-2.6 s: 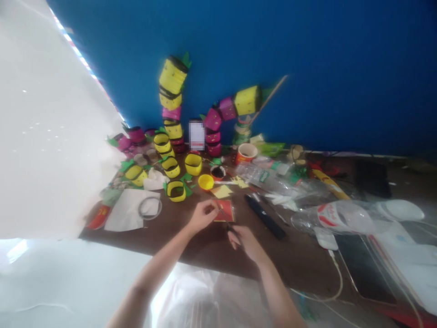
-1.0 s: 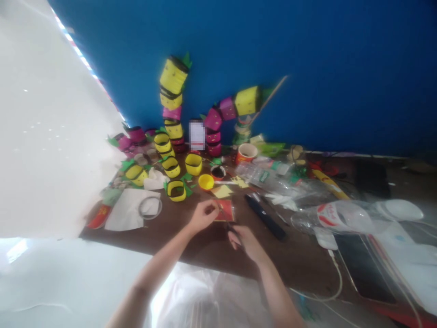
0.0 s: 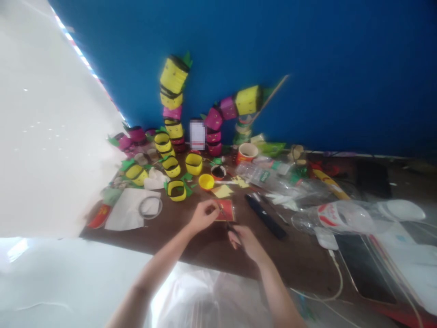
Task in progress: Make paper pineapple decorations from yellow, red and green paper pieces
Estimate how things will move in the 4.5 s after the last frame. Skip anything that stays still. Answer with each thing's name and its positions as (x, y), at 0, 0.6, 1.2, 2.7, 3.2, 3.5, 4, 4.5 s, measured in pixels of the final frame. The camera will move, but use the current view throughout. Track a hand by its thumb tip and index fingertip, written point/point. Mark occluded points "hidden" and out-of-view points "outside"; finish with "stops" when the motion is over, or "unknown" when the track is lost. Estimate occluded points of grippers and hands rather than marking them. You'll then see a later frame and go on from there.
small yellow paper cutout with dark marking: (221, 209) (221, 208) (220, 208) (213, 226) (213, 226) (213, 226) (212, 224) (218, 213)
left hand: (218, 210)/(218, 214) (218, 210)/(218, 214) (219, 210)/(217, 213) (212, 209)/(212, 211) (213, 205)/(216, 204) (212, 205)/(215, 204) (214, 230)/(213, 227) (221, 216)/(217, 214)

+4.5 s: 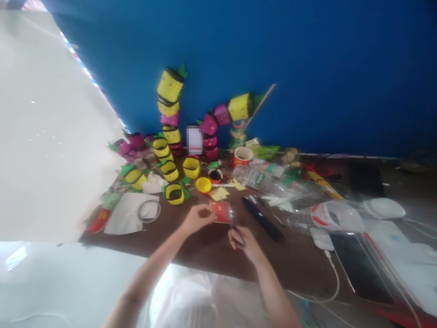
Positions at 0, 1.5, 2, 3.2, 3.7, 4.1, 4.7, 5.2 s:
left hand: (217, 218)/(214, 216) (212, 205)/(213, 205) (214, 209)/(213, 209) (217, 209)/(215, 213) stops
right hand: (229, 229)/(232, 240) (221, 231)/(228, 243) stops

